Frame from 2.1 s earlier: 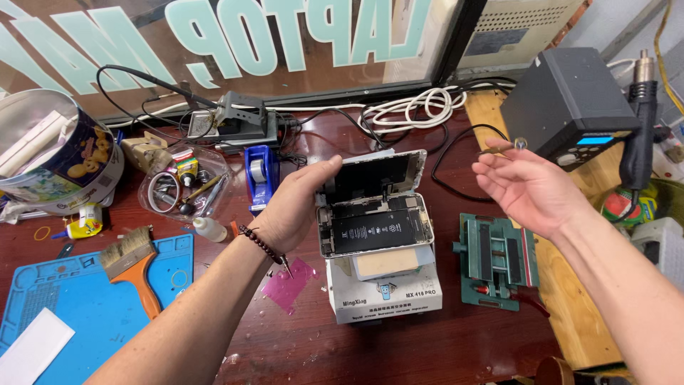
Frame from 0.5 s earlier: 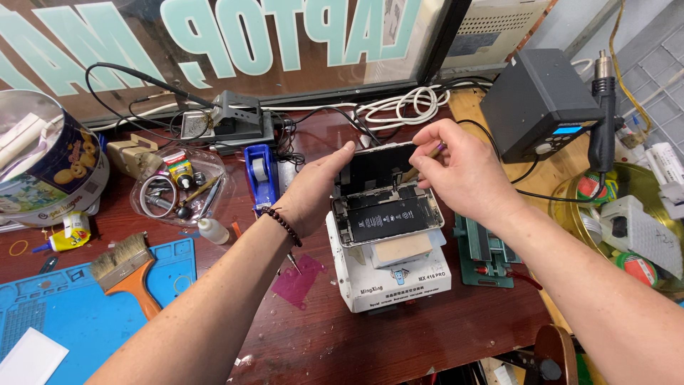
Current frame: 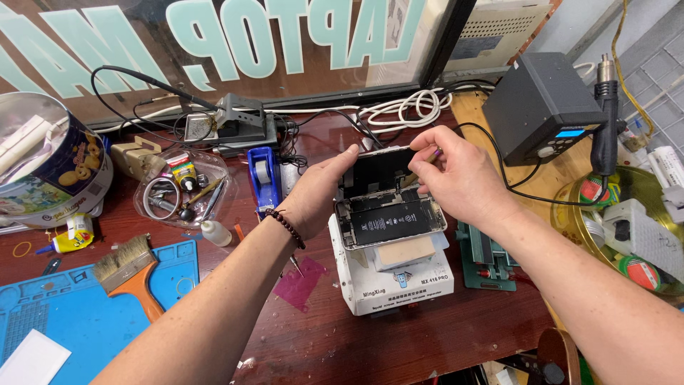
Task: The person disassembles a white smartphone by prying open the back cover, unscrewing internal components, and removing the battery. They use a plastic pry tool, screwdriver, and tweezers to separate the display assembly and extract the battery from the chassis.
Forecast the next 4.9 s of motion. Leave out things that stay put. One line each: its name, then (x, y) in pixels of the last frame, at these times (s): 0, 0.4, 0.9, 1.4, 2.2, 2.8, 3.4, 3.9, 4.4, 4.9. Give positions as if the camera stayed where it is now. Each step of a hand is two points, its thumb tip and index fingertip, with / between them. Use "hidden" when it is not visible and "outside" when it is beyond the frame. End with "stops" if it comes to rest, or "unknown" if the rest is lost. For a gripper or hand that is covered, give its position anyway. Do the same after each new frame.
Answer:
gold screwdriver with purple cap: (422, 167) (414, 173) hidden hidden (480, 135) (329, 191) (271, 217) (276, 235) (273, 257) (273, 257)
silver screwdriver with red cap: hidden hidden hidden hidden (217, 272) (217, 272) (217, 272) (217, 272) (217, 272) (250, 267)
copper-colored screwdriver: hidden hidden hidden hidden (262, 229) (262, 221) (248, 228) (273, 235) (257, 232) (254, 231)
left hand: (352, 147)/(372, 162) (353, 149)/(372, 163) (354, 148)/(372, 161) (355, 144)/(375, 160) (384, 210)/(383, 196) (273, 230)/(260, 236) (266, 235)/(258, 234) (298, 258)/(303, 257) (284, 244)/(272, 243) (247, 284)/(249, 273)
right hand: (413, 163)/(415, 151) (406, 163)/(406, 149) (397, 170)/(393, 158) (397, 167)/(416, 166) (499, 115)/(495, 113) (336, 179)/(340, 132) (287, 224)/(291, 213) (282, 250)/(295, 235) (311, 285)/(317, 272) (283, 268)/(291, 258)

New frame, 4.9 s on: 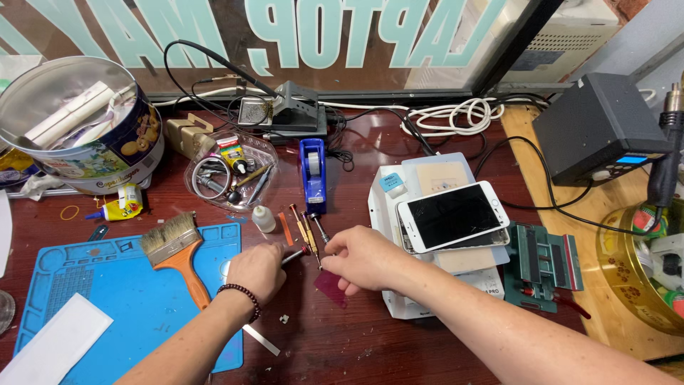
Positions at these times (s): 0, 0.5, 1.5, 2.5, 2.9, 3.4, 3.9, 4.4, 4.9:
white smartphone: (452, 217) (452, 217) (442, 218) stops
silver screwdriver with red cap: (293, 257) (481, 161) (585, 166) (517, 180) (518, 180) (498, 199) stops
left hand: (275, 272)/(277, 261) (413, 194)/(398, 166) (405, 195)/(402, 188) (400, 138)/(414, 167) (400, 141)/(412, 164) (405, 144)/(411, 166) (404, 137)/(415, 165) (401, 139)/(408, 167) (405, 139)/(413, 164)
right hand: (321, 261)/(326, 253) (440, 150)/(428, 162) (553, 152)/(576, 125) (474, 173)/(484, 145) (473, 173)/(480, 144) (446, 178)/(449, 162) (458, 169)/(452, 157) stops

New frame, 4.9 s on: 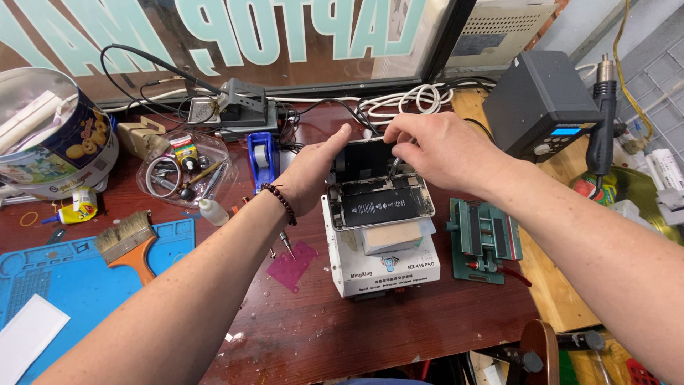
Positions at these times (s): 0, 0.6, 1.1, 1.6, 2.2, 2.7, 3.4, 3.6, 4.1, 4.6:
silver screwdriver with red cap: (399, 161) (412, 151) (498, 134) (465, 176) (463, 182) (462, 184) (466, 164) (495, 130) (427, 137) (406, 153)
left hand: (346, 125)/(363, 150) (344, 126)/(358, 150) (340, 129)/(355, 154) (332, 132)/(350, 157) (333, 132)/(353, 154) (333, 133)/(352, 154) (333, 133)/(353, 156) (332, 134)/(352, 154) (336, 134)/(359, 153) (340, 133)/(365, 157)
right hand: (392, 150)/(391, 140) (409, 148)/(404, 138) (514, 131)/(513, 130) (471, 180)/(478, 178) (479, 192)/(451, 168) (479, 195)/(452, 167) (472, 174)/(464, 153) (499, 130)/(490, 111) (419, 141)/(419, 119) (395, 165)/(405, 121)

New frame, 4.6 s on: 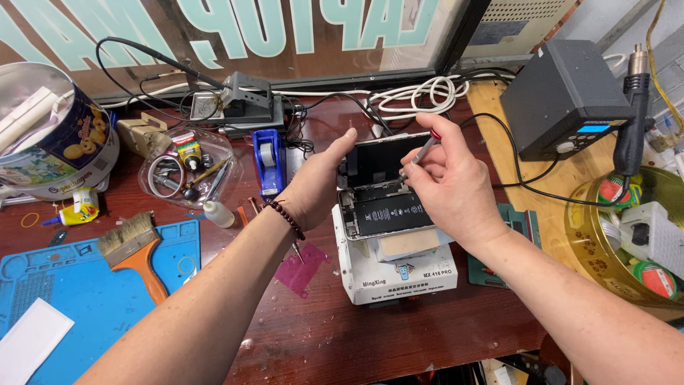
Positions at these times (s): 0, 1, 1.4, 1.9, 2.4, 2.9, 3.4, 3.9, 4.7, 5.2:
white smartphone: (387, 197) (387, 199) (390, 198) (392, 197) (393, 197) (394, 197) (392, 197) (391, 196) (398, 198) (401, 207)
silver screwdriver with red cap: (421, 153) (413, 158) (398, 177) (400, 161) (412, 160) (417, 159) (403, 167) (430, 142) (479, 96) (409, 152)
left hand: (350, 131)/(376, 156) (351, 131)/(376, 153) (352, 130)/(372, 153) (353, 130)/(373, 152) (353, 130)/(377, 155) (351, 130)/(375, 152) (352, 130)/(372, 152) (353, 131)/(375, 154) (371, 148)/(382, 163) (375, 232)/(365, 201)
right hand: (409, 165)/(421, 119) (398, 171)/(406, 129) (386, 170)/(382, 153) (387, 166)/(391, 157) (405, 164)/(406, 153) (408, 164)/(410, 153) (393, 173)/(397, 161) (385, 169)/(401, 162) (509, 70)/(499, 71) (435, 127)/(430, 124)

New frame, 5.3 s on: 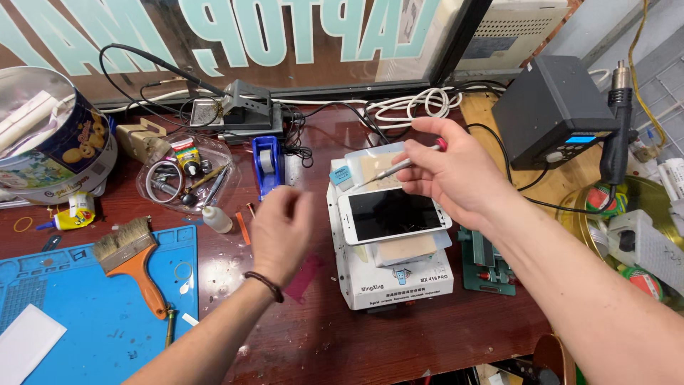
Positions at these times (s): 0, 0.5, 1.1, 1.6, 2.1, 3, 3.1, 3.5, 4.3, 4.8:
white smartphone: (393, 214) (393, 214) (393, 214) (393, 214) (393, 214) (393, 211) (392, 210) (386, 206) (379, 204) (380, 204)
gold screwdriver with purple cap: (264, 231) (264, 231) (264, 231) (264, 231) (262, 225) (466, 163) (476, 167) (467, 162) (421, 176) (422, 173)
silver screwdriver with red cap: (401, 166) (287, 221) (282, 226) (277, 230) (292, 262) stops
copper-colored screwdriver: (251, 211) (248, 222) (236, 218) (249, 229) stops
left hand: (309, 203)/(302, 203) (270, 236)/(258, 239) (272, 233)/(264, 234) (267, 240)/(260, 251) (282, 234)/(267, 241) (361, 244)/(361, 197) (358, 240)/(356, 197) (346, 152)/(355, 171) (334, 140)/(357, 159) (335, 141)/(358, 159)
right hand: (410, 142)/(410, 127) (298, 247)/(293, 212) (273, 230)/(267, 221) (281, 237)/(287, 215) (299, 229)/(299, 226) (462, 153)/(449, 154) (470, 154)/(459, 151) (437, 165)/(452, 127) (402, 177)/(402, 146) (402, 175)/(403, 145)

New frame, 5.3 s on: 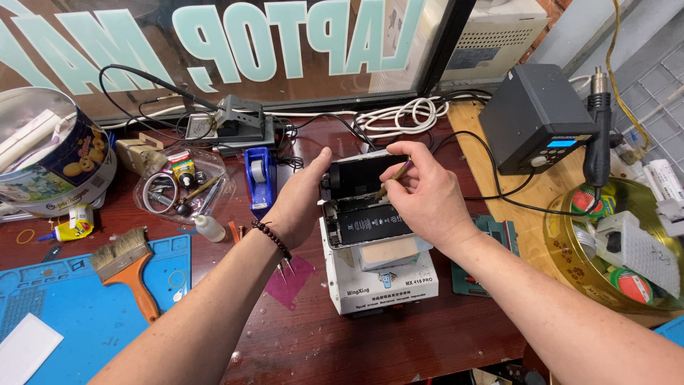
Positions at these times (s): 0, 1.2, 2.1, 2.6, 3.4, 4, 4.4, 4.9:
gold screwdriver with purple cap: (395, 178) (383, 186) (381, 180) (384, 183) (484, 181) (461, 192) stops
left hand: (325, 151)/(347, 168) (327, 152)/(348, 168) (329, 151)/(351, 169) (330, 152)/(351, 169) (322, 152)/(343, 163) (314, 156)/(331, 169) stops
right hand: (389, 183)/(389, 152) (366, 181)/(386, 177) (375, 187)/(379, 184) (383, 185)/(375, 181) (498, 181)/(501, 180) (465, 199)/(470, 192) (481, 204)/(448, 182) (484, 205)/(449, 182)

